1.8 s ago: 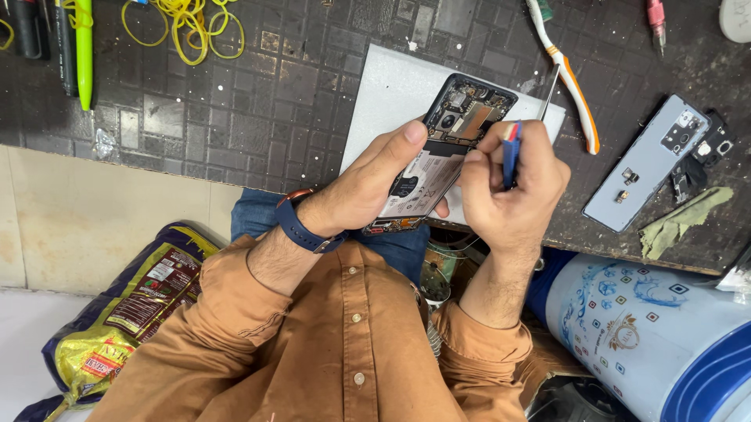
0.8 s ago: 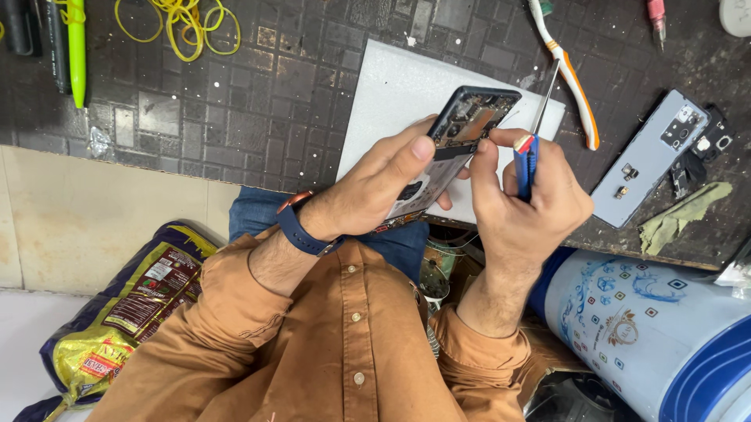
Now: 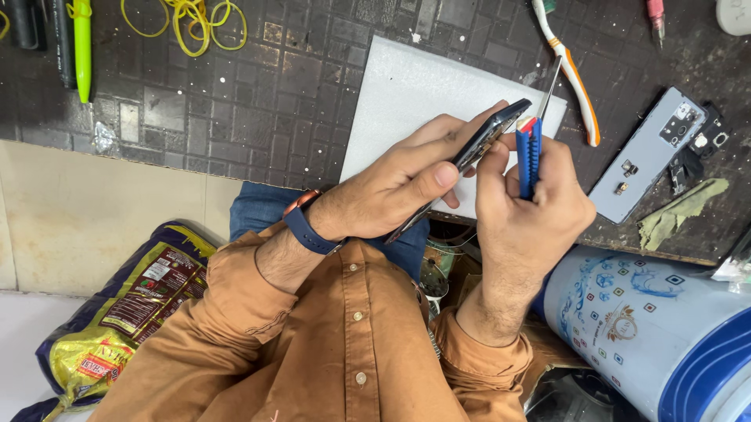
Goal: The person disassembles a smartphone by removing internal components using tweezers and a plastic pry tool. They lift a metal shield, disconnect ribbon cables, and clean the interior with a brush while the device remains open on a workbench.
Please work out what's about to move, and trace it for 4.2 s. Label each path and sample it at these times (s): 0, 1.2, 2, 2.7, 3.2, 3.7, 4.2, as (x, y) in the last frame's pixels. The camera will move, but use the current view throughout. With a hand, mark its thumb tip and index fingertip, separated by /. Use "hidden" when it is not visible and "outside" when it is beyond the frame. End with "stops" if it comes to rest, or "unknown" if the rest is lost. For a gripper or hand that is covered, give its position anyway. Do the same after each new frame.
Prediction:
opened smartphone with exposed battery: (460, 164) (460, 166) (453, 164) (452, 164) (448, 152) (425, 142) (418, 166)
blue utility knife: (528, 162) (533, 158) (531, 168) (512, 158) (512, 167) (637, 142) (600, 158)
left hand: (448, 174)/(489, 124) (447, 177)/(486, 124) (440, 156)/(486, 145) (438, 151)/(487, 146) (415, 124)/(475, 144) (384, 101)/(458, 92) (406, 110)/(460, 95)
right hand: (499, 144)/(512, 149) (500, 150)/(514, 153) (497, 145)/(508, 147) (495, 142)/(510, 145) (496, 146)/(507, 153) (633, 160)/(614, 146) (618, 166)/(602, 145)

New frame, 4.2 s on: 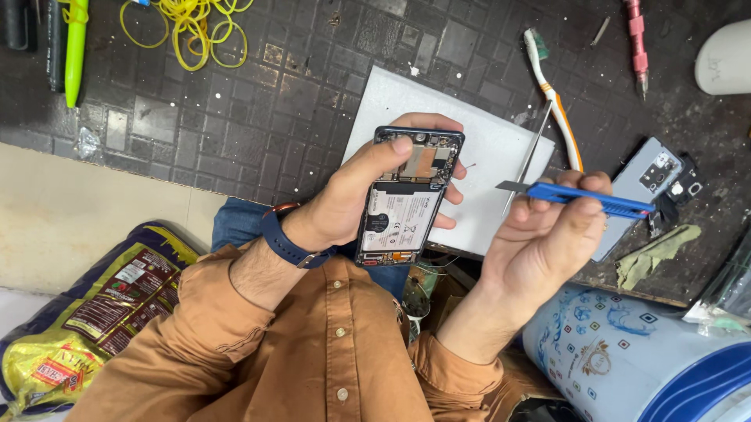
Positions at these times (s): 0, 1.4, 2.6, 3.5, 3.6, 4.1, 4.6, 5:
blue utility knife: (581, 198) (555, 217) (519, 245) (555, 162) (554, 163) (542, 176) (554, 140) (553, 118)
left hand: (401, 141)/(453, 129) (372, 111)/(451, 127) (372, 112)/(439, 133) (383, 112)/(451, 139) (382, 114)/(449, 140) (381, 116)/(444, 139) (383, 114)/(428, 150) (387, 118)/(430, 153)
right hand: (597, 208)/(583, 185) (504, 173)/(536, 183) (477, 177)/(505, 200) (459, 138)/(510, 145) (457, 136)/(507, 142) (440, 135)/(496, 142) (444, 130)/(495, 130) (453, 126)/(499, 113)

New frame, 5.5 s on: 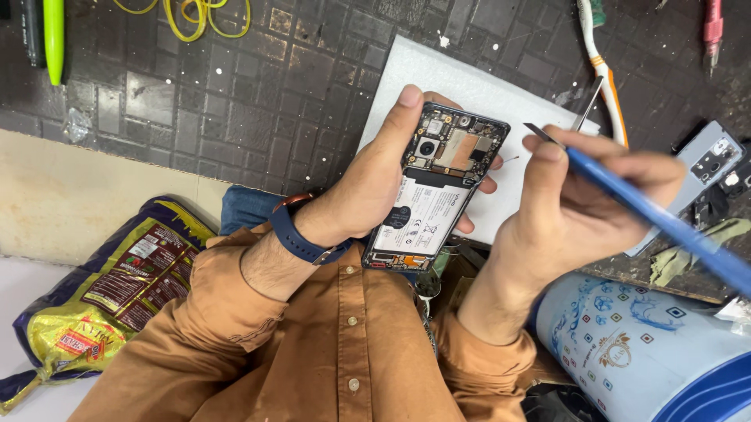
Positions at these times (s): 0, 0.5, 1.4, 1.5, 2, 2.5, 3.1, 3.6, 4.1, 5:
blue utility knife: (640, 205) (569, 245) (558, 253) (558, 251) (554, 257) (538, 269) (555, 259) (656, 219) (673, 168) (634, 160)
left hand: (402, 92)/(468, 118) (402, 92)/(470, 119) (402, 97)/(466, 133) (400, 98)/(466, 129) (405, 98)/(461, 140) (405, 93)/(465, 134) (397, 94)/(463, 131) (394, 88)/(478, 114) (397, 89)/(490, 124) (402, 108)/(489, 96)
right hand: (555, 132)/(609, 156) (521, 154)/(566, 187) (515, 161)/(555, 197) (514, 164)/(552, 198) (509, 163)/(550, 200) (515, 165)/(546, 204) (510, 171)/(549, 201) (605, 170)/(628, 172) (601, 194)/(622, 156) (610, 194)/(653, 165)

